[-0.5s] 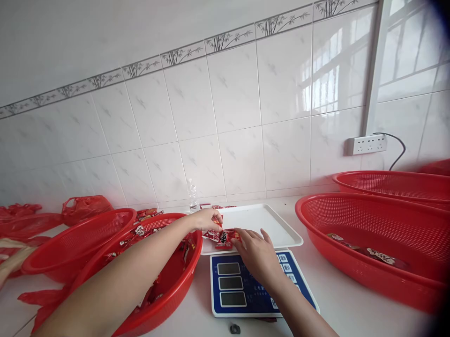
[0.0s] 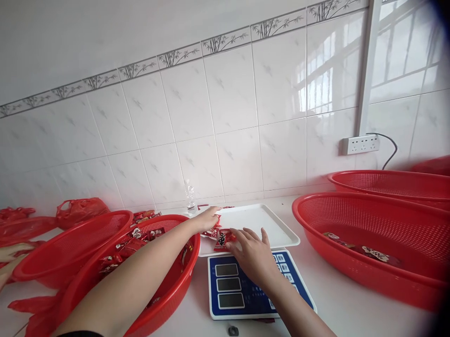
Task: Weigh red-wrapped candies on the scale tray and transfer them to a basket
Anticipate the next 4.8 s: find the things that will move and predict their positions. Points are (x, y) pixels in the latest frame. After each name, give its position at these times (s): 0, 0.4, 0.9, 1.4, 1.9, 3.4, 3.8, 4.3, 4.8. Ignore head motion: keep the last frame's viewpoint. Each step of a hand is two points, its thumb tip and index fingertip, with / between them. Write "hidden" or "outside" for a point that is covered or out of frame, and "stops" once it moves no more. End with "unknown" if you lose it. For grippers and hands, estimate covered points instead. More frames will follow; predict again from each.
bunch of red-wrapped candies: (220, 235) (219, 234) (226, 241) (233, 231) (225, 211) (225, 226) (215, 211) (219, 238) (217, 243)
red candy with white lettering: (207, 235) (207, 235) (207, 235) (207, 235) (207, 235) (207, 235) (218, 235) hidden hidden
left hand: (218, 220)/(224, 211) (220, 217)/(224, 221) (240, 234)/(237, 229) (239, 236)/(235, 232) (225, 208)/(223, 209) (226, 230)/(223, 227) (218, 209)/(217, 209) (221, 238)/(219, 237) (230, 235)/(222, 228)
right hand: (229, 242)/(229, 232) (229, 245)/(225, 238) (243, 235)/(234, 229) (243, 232)/(234, 228) (244, 229)/(236, 227) (241, 231)/(234, 228) (241, 232)/(234, 228) (241, 232)/(233, 229) (244, 233)/(238, 230)

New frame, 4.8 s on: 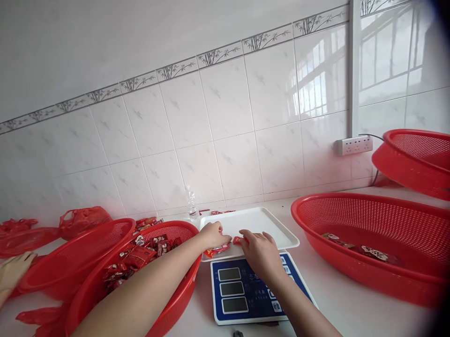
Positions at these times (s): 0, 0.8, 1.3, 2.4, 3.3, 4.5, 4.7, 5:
bunch of red-wrapped candies: (219, 248) (233, 242) (190, 210) hidden hidden hidden hidden hidden
left hand: (231, 240)/(223, 233) (237, 245)/(236, 242) (192, 211)/(192, 210) (156, 268)/(149, 251) (154, 269)/(146, 266) (149, 278)/(159, 268) (158, 263)/(161, 263) (158, 274)/(163, 265)
right hand: (245, 237)/(239, 234) (244, 235)/(235, 230) (244, 234)/(241, 229) (236, 241)/(233, 238) (235, 243)/(231, 241) stops

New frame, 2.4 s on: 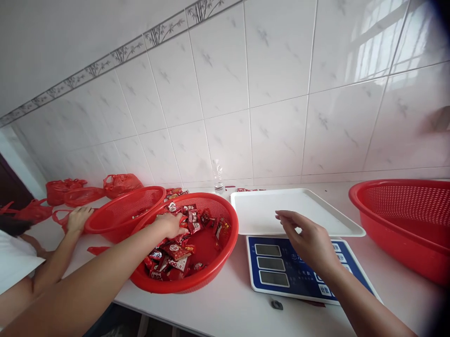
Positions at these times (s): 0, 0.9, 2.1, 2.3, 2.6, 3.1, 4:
red candy packet with white label: hidden hidden hidden hidden hidden (206, 202) (266, 223)
left hand: (189, 232)/(181, 217) (190, 233)/(180, 229) (185, 239)/(192, 232) (193, 228)/(194, 228) (196, 238)/(197, 230) (214, 213)/(213, 207) unknown

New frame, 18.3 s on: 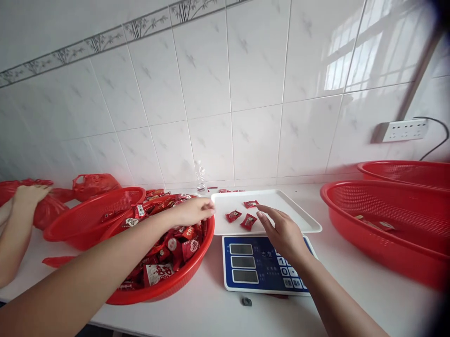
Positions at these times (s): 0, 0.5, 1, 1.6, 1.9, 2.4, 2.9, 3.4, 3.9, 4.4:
small red-wrapped candy: (251, 203) (249, 208) (245, 214) (245, 214) (245, 214) (245, 214) (245, 214) (245, 214) (260, 211) (260, 212)
red and white wrapped candy: hidden hidden hidden (181, 204) (214, 207) (234, 221) stops
red and white wrapped candy: hidden hidden hidden hidden hidden hidden (188, 205) (234, 209) (239, 203) (240, 213)
right hand: (259, 213)/(254, 207) (267, 208)/(260, 204) (262, 210)/(257, 208) (260, 212)/(255, 210) (260, 211)/(255, 209) (260, 212)/(254, 209) (260, 212)/(253, 210) (260, 212)/(253, 210) (263, 211)/(256, 209) (264, 209)/(258, 207)

